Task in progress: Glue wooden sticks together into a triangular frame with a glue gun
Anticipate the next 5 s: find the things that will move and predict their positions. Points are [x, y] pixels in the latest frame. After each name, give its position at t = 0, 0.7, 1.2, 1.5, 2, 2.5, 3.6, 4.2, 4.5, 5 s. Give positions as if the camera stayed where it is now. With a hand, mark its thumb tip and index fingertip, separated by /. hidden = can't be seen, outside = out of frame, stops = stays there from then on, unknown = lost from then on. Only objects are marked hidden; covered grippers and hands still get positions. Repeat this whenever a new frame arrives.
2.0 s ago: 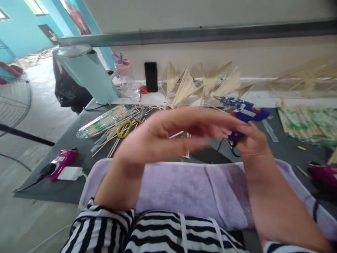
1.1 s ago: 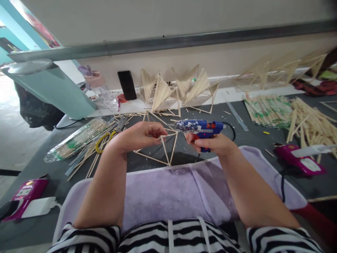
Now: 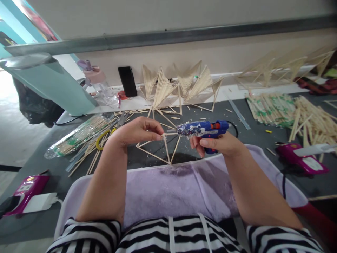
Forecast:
right hand: [201, 144]/[195, 146] [195, 149]/[198, 146] [193, 153]/[202, 147] [194, 151]/[201, 146] [193, 147]/[200, 145] [195, 150]/[197, 144] [196, 142]/[199, 146] [202, 140]/[200, 148] [201, 144]/[198, 148] [203, 147]/[198, 146]

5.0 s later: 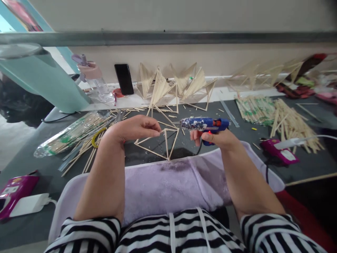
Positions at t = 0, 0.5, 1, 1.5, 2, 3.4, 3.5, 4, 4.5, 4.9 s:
blue hot glue gun: [206, 125] [209, 140] [202, 141] [196, 141] [196, 142] [179, 96] [177, 98] [184, 98] [200, 116] [196, 117]
open triangular wooden stick frame: [159, 139] [159, 139] [159, 139] [159, 139] [159, 139] [158, 132] [158, 132] [157, 133] stops
left hand: [158, 134]/[160, 134] [145, 129]/[150, 125] [138, 125]/[141, 119] stops
right hand: [202, 139]/[197, 140] [192, 152]/[199, 152] [184, 150]/[199, 156] [179, 152]/[192, 155] [180, 153]/[195, 158] [168, 106]/[176, 110] [166, 108]/[174, 112] [174, 111]/[180, 114] [196, 133]/[202, 129] [193, 133]/[198, 129]

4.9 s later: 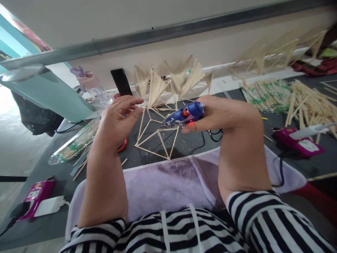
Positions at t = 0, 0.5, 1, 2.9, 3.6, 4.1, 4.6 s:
blue hot glue gun: [185, 116] [183, 116] [187, 117] hidden [190, 152] [191, 152] [213, 123]
left hand: [142, 110]/[145, 102] [138, 110]/[140, 100] [139, 109]/[141, 103] [147, 137]/[149, 131] [154, 139]/[159, 135] [151, 139]/[157, 135] [129, 130]/[133, 125]

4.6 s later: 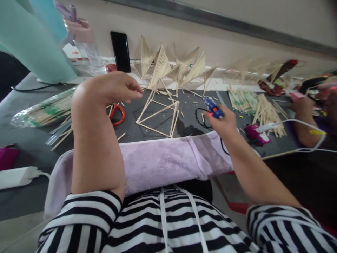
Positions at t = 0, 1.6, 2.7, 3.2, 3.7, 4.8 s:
blue hot glue gun: [213, 109] [198, 115] stops
open triangular wooden stick frame: [159, 113] [159, 113] [157, 107] [161, 106] stops
left hand: [142, 96]/[141, 95] [142, 108]/[143, 105] [146, 112]/[142, 113] [138, 107]/[136, 108] unknown

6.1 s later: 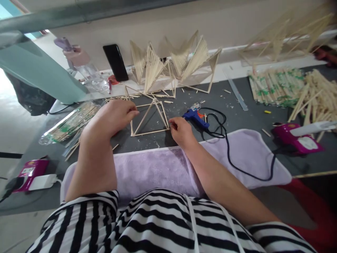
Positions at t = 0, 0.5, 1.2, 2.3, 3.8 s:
left hand: [137, 113]/[136, 115] [132, 111]/[134, 114] [114, 115]/[119, 117] [130, 135]/[131, 138] [132, 110]/[133, 110]

